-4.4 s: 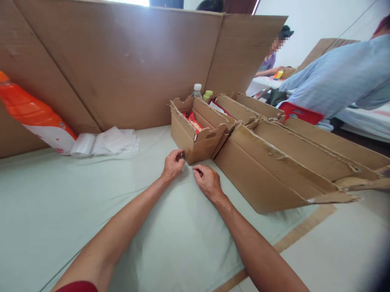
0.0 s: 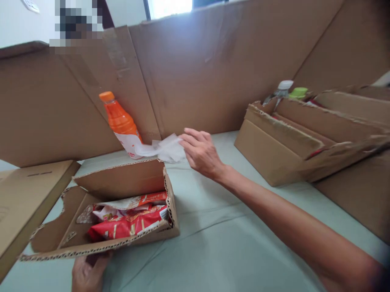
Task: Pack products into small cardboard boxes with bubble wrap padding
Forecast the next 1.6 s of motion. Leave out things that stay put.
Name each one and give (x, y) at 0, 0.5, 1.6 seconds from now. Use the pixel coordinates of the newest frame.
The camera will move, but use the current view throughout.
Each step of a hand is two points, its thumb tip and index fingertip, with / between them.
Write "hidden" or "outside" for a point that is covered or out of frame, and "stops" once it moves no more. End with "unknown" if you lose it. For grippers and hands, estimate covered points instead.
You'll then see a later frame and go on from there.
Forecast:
small cardboard box with red snack packets: (112, 210) (119, 202) (135, 197)
strip of bubble wrap: (155, 149) (228, 258) (228, 258)
right hand: (186, 150)/(177, 146) outside (166, 226)/(166, 193)

